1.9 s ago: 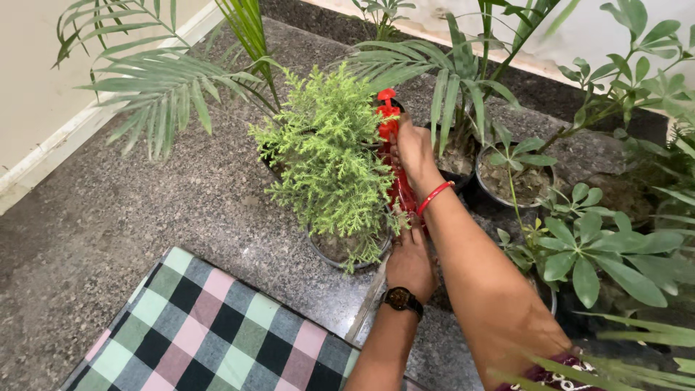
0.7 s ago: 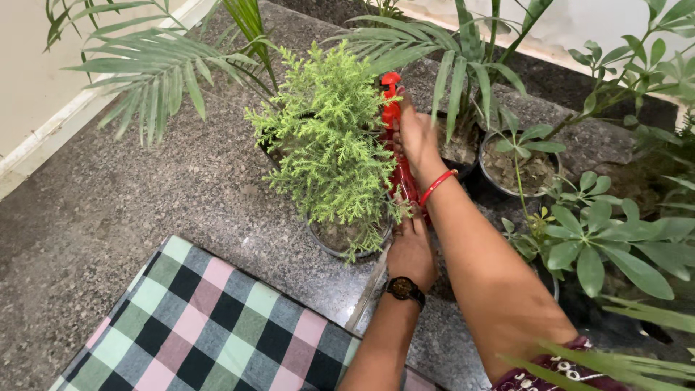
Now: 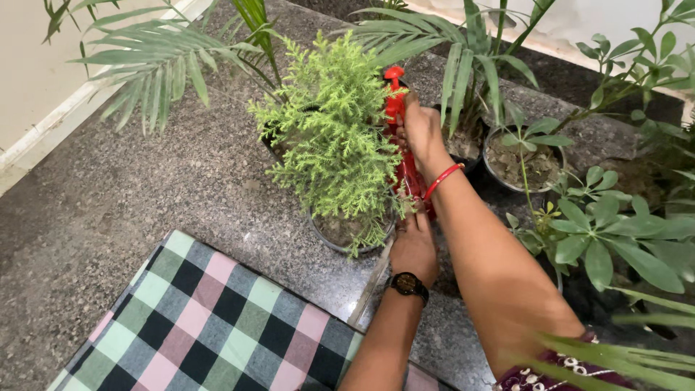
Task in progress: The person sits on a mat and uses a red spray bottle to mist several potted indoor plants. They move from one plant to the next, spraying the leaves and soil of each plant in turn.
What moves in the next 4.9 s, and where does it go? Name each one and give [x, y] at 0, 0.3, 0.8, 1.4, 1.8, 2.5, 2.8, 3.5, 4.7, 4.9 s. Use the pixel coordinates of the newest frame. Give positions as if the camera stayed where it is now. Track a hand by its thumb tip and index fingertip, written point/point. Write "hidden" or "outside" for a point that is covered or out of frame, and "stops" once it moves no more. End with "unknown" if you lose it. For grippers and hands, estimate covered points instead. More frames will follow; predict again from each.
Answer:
red pump spray bottle: [402, 150] [403, 150] [403, 151] [408, 152] [416, 165] [441, 215] [441, 245] [357, 261] [309, 196] [310, 195]
bushy light-green cypress in a grey pot: [339, 152] [339, 152] [339, 152] [339, 152] [339, 152] [350, 148] [364, 136] [406, 117] stops
left hand: [420, 245]/[412, 199] [422, 251]/[413, 202] [433, 252]/[416, 201] [432, 252]/[416, 202] [425, 263]/[420, 244] [347, 232]/[323, 216] [369, 221]/[344, 217] [340, 211]/[341, 205] [347, 223]/[308, 202] [341, 223]/[309, 200]
right hand: [412, 88]/[401, 120] [410, 91]/[403, 121] [409, 92]/[404, 122] [414, 92]/[409, 127] [426, 102]/[420, 137] [493, 193]/[461, 224] [506, 234]/[467, 260] [379, 227]/[369, 262] [314, 141]/[313, 177] [317, 144]/[315, 174]

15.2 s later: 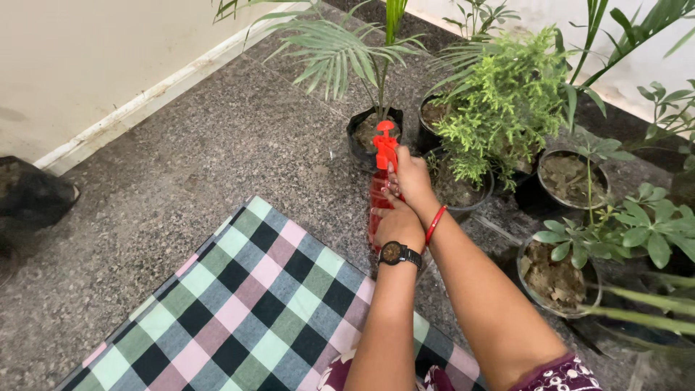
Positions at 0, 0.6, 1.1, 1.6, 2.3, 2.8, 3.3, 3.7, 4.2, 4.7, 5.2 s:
left hand: [406, 211]/[381, 189] [404, 211]/[381, 191] [406, 211]/[382, 189] [407, 209]/[381, 189] [407, 213]/[382, 190] [410, 210]/[381, 190] [414, 212]/[383, 189] [418, 208]/[382, 188] [417, 206]/[382, 186] [427, 206]/[381, 186] [415, 210]/[382, 190]

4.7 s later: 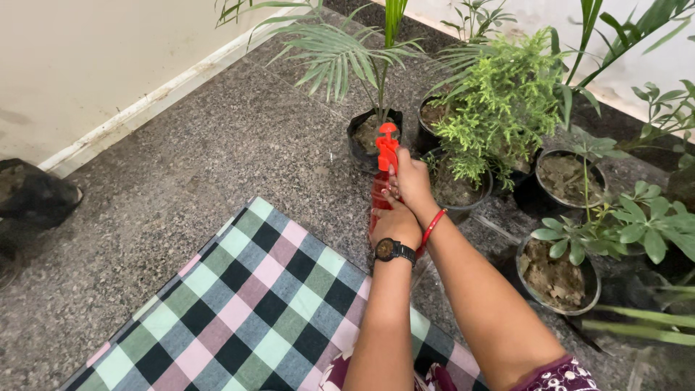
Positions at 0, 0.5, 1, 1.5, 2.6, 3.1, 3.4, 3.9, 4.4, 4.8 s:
red pump spray bottle: [383, 184] [382, 184] [381, 184] [380, 184] [396, 208] [409, 224] [412, 231] stops
left hand: [424, 205]/[379, 186] [413, 209]/[379, 190] [412, 213]/[380, 191] [417, 210]/[379, 191] [388, 169]/[373, 151] [424, 182]/[404, 168] [451, 169]/[432, 145] [430, 199]/[416, 176] [435, 188]/[418, 168] [440, 167]/[428, 140]
right hand: [401, 145]/[394, 172] [401, 142]/[394, 173] [399, 143]/[393, 173] [398, 142]/[393, 174] [396, 173]/[382, 182] [395, 224]/[394, 220] [396, 231]/[393, 229] [405, 224]/[397, 227] [405, 224]/[396, 224] [403, 224]/[395, 221]

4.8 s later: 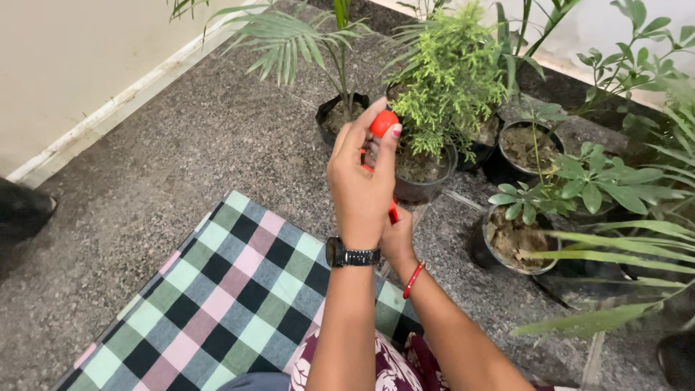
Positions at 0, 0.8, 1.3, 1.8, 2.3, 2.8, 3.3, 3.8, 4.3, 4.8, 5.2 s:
left hand: [393, 140]/[381, 115] [388, 133]/[382, 112] [384, 155]/[374, 151] [376, 154]/[370, 153] [384, 132]/[382, 126] [387, 135]/[386, 121] [377, 151]/[372, 150] [378, 153]/[371, 152] [382, 133]/[378, 123] [375, 144]/[376, 138] [383, 153]/[382, 149]

